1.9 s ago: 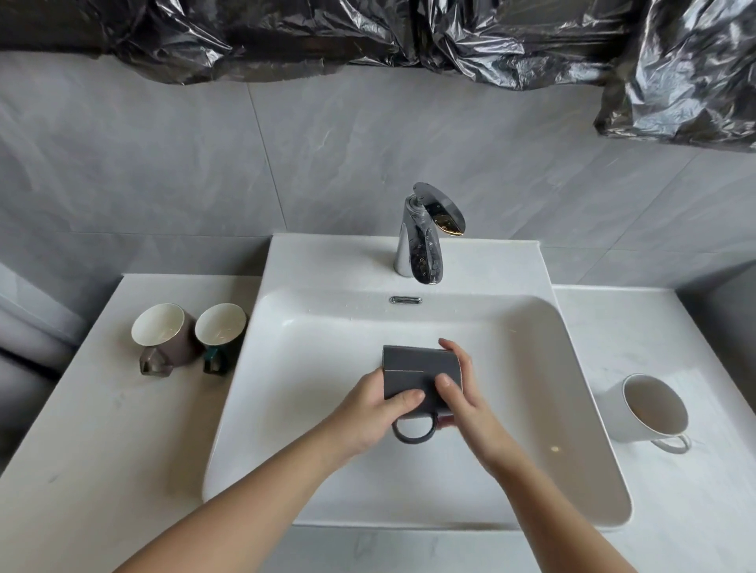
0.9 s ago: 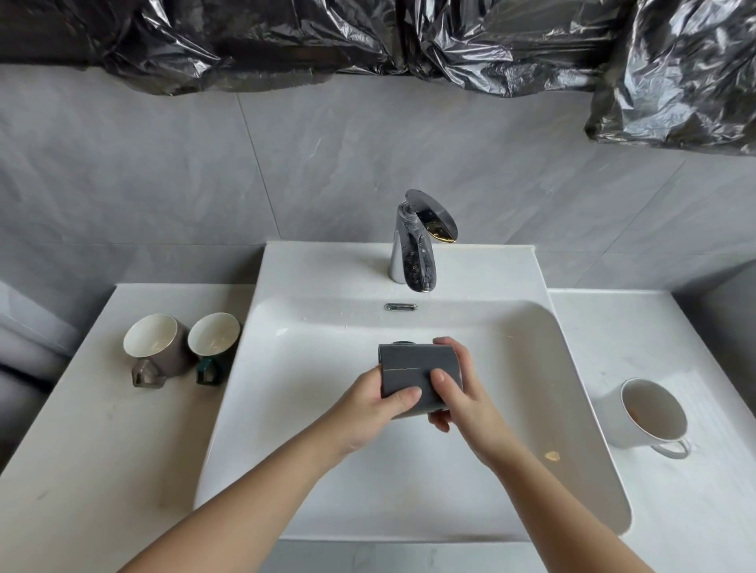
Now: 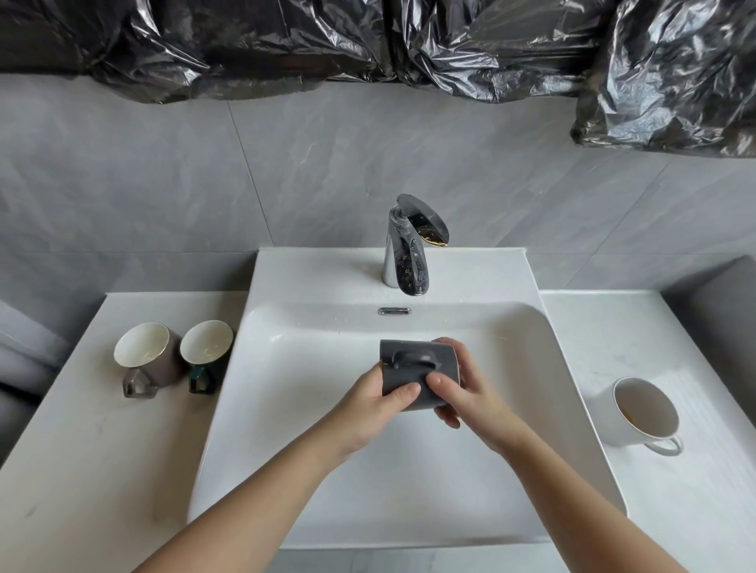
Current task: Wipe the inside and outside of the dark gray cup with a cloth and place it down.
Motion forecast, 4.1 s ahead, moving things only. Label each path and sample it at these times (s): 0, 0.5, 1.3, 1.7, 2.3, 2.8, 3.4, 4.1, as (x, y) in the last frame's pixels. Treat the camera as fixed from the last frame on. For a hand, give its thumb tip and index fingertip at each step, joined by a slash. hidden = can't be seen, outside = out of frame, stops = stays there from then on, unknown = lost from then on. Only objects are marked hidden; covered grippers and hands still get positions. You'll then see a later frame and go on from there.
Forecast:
dark gray cup: (418, 373) (420, 377) (415, 378) (418, 379) (409, 385) (408, 389) (423, 396) (450, 373)
left hand: (419, 382)/(424, 362) (400, 407)/(433, 370) (409, 386)/(418, 365) (416, 381)/(429, 370) (409, 388)/(422, 370) (406, 375)/(421, 374) (414, 403)/(430, 382) (363, 370)/(348, 347)
right hand: (425, 374)/(425, 351) (430, 356)/(426, 368) (433, 383)/(428, 343) (431, 396)/(431, 349) (421, 422)/(417, 357) (419, 428)/(414, 360) (427, 396)/(408, 375) (452, 389)/(437, 362)

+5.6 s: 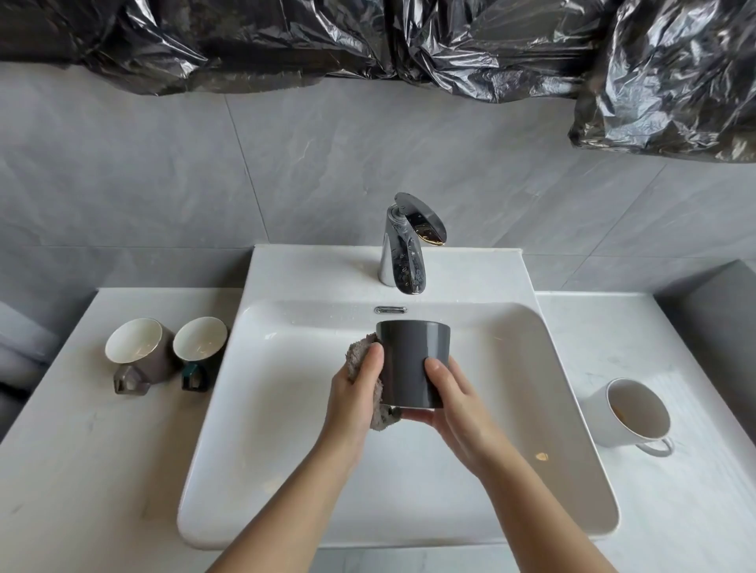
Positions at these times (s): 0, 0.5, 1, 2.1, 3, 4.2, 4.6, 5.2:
dark gray cup: (413, 363) (413, 370) (405, 375) (413, 383) (426, 362) (429, 367) (417, 378) (421, 372)
gray cloth: (367, 380) (369, 370) (372, 391) (376, 391) (391, 377) (373, 371) (375, 369) (376, 358)
left hand: (382, 344)/(395, 349) (355, 328)/(393, 336) (388, 339)/(393, 363) (382, 332)/(401, 355) (388, 329)/(417, 338) (357, 321)/(389, 336) (368, 333)/(380, 334) (355, 319)/(371, 320)
right hand: (422, 362)/(407, 344) (406, 371)/(418, 340) (396, 376)/(408, 350) (400, 392)/(427, 332) (424, 380)/(452, 316) (428, 368)/(419, 353) (415, 376)/(419, 348) (401, 391)/(412, 352)

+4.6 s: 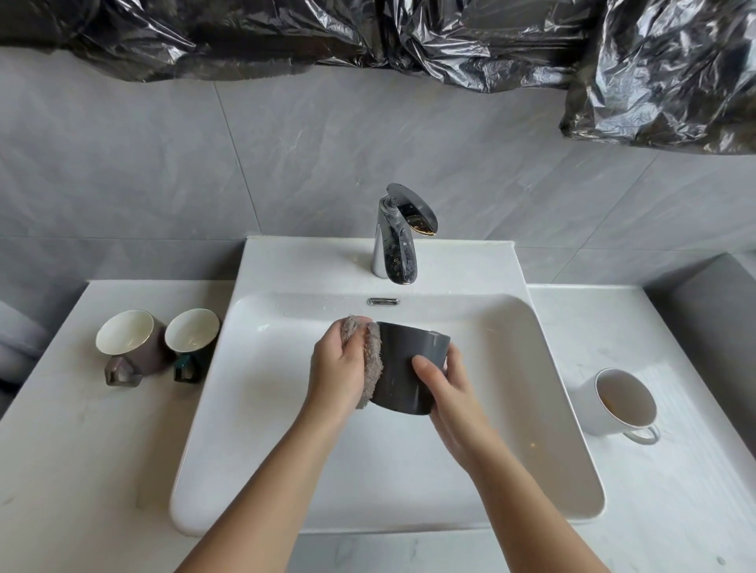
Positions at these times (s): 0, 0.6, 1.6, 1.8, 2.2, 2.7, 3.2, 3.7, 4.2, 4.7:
dark gray cup: (409, 367) (412, 362) (413, 354) (419, 363) (436, 346) (419, 396) (434, 375) (428, 370) (445, 359) (434, 362)
gray cloth: (367, 359) (367, 348) (385, 348) (381, 355) (366, 365) (371, 368) (356, 375) (391, 353) (394, 366) (392, 350)
left hand: (360, 323)/(372, 324) (347, 309)/(363, 311) (370, 320)/(381, 304) (374, 307)/(405, 316) (357, 317)/(377, 331) (400, 332)/(397, 350) (334, 322)/(372, 331) (377, 326)/(401, 340) (386, 355)/(388, 375) (384, 313)/(407, 335)
right hand: (406, 365)/(411, 339) (392, 380)/(404, 343) (393, 365)/(408, 335) (406, 364)/(411, 338) (450, 340)/(417, 322) (446, 374)/(433, 322) (457, 356)/(433, 345) (449, 341)/(434, 338) (466, 337)/(452, 345) (461, 342)/(436, 333)

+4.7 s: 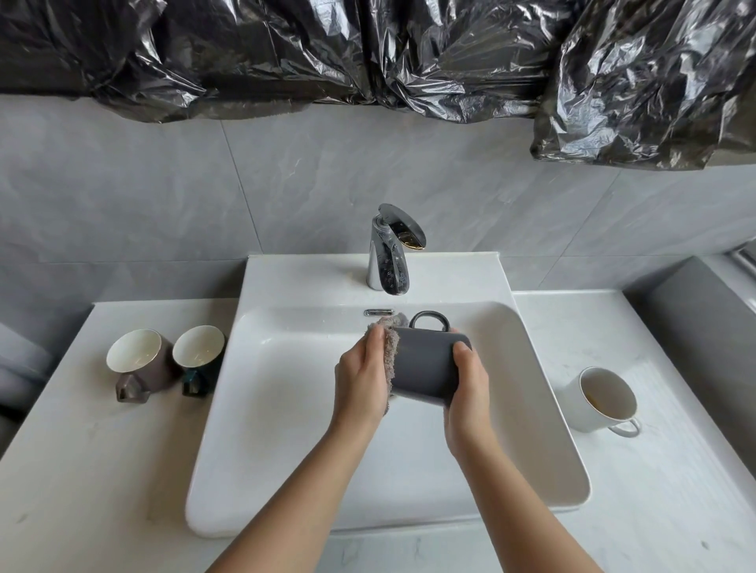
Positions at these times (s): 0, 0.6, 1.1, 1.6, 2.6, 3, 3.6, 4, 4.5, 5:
dark gray cup: (428, 364) (436, 362) (451, 364) (426, 385) (410, 378) (395, 376) (388, 390) (400, 402) (414, 357) (353, 368)
gray cloth: (389, 354) (398, 360) (394, 366) (365, 395) (376, 419) (365, 422) (341, 388) (357, 398) (374, 375) (299, 378)
left hand: (380, 321)/(402, 341) (403, 352)/(405, 377) (391, 342)/(388, 376) (377, 331)/(399, 360) (396, 346)/(412, 370) (373, 337)/(395, 367) (369, 344)/(376, 358) (385, 355)/(395, 379) (383, 345)/(395, 337) (321, 366)/(312, 348)
right hand: (451, 345)/(428, 338) (458, 340)/(438, 341) (479, 344)/(462, 347) (443, 354)/(421, 346) (421, 375)/(435, 330) (406, 376)/(405, 334) (414, 351)/(405, 330) (401, 370)/(421, 367) (432, 346)/(451, 374) (378, 369)/(376, 398)

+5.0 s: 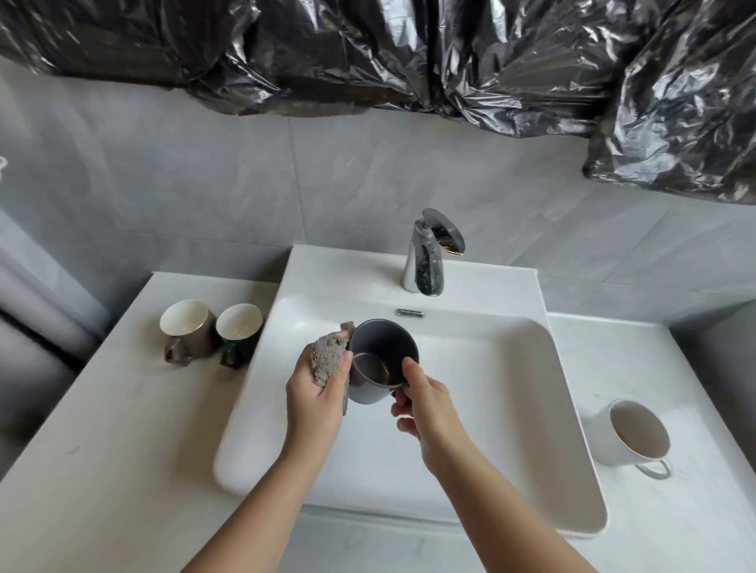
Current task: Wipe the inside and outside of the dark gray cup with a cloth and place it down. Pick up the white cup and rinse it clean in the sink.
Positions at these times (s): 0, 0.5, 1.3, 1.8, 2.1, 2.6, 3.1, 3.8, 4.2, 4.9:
dark gray cup: (380, 359) (220, 339) (194, 379) stops
gray cloth: (330, 360) (146, 354) (125, 401) (152, 407) (147, 429) stops
white cup: (628, 434) (628, 434) (628, 434) (628, 434) (628, 434) (628, 434) (628, 434) (627, 419) (605, 407) (419, 401)
left hand: (351, 352)/(344, 335) (179, 339)/(171, 332) (128, 397)/(132, 397) (161, 417)/(154, 393) (143, 403)/(132, 377) (367, 458)/(369, 465) (498, 472)/(476, 488) (491, 473)/(480, 486) (505, 443)/(496, 432) (401, 359)/(419, 384)
right hand: (403, 364)/(399, 391) (235, 357)/(227, 384) (203, 393)/(194, 410) (201, 395)/(200, 411) (175, 408)/(182, 402) (450, 461)/(450, 456) (612, 464)/(638, 439) (606, 430)/(657, 398) (581, 434)/(633, 358) (439, 400)/(465, 408)

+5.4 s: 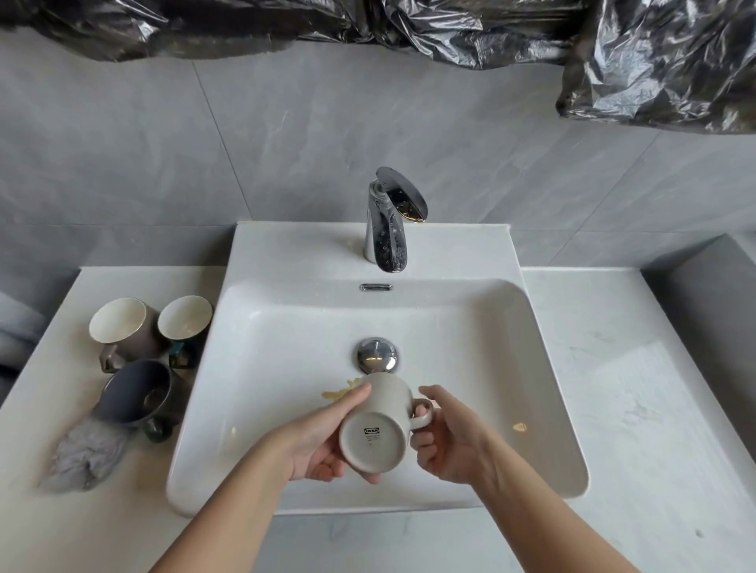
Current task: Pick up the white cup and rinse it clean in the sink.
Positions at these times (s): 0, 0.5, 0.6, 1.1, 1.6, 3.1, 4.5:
white cup: (377, 423) (392, 354) (401, 332) (394, 313) (393, 311) (396, 324) (390, 322)
chrome faucet lever: (402, 194) (402, 194) (402, 194) (402, 193) (398, 177) stops
left hand: (369, 380)/(382, 446) (383, 386)/(381, 336) (362, 318)/(365, 293) (389, 243)/(416, 229) (338, 296)/(364, 285) (346, 375)/(366, 371) (369, 347)/(377, 350)
right hand: (412, 396)/(426, 413) (421, 341)/(447, 371) (412, 336)/(448, 365) (404, 326)/(450, 341) (405, 326)/(447, 345) (409, 328)/(411, 312) (402, 326)/(409, 304)

